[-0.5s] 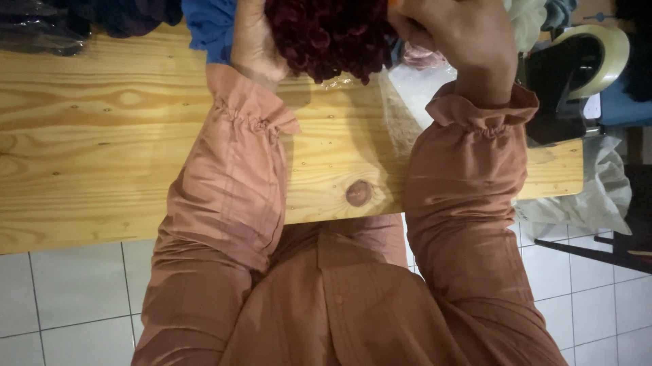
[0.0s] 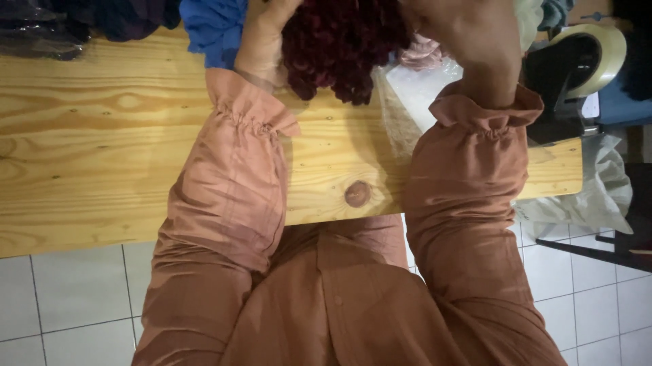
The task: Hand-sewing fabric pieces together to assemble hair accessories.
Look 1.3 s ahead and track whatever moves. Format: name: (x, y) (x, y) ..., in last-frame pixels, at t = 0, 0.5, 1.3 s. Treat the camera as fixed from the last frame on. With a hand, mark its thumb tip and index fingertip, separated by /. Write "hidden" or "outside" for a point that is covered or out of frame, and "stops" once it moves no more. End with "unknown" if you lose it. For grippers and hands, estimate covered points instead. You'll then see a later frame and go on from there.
maroon ruffled scrunchie: (341, 41) (364, 68) (356, 53)
left hand: outside (341, 8)/(364, 7) outside/(347, 2)

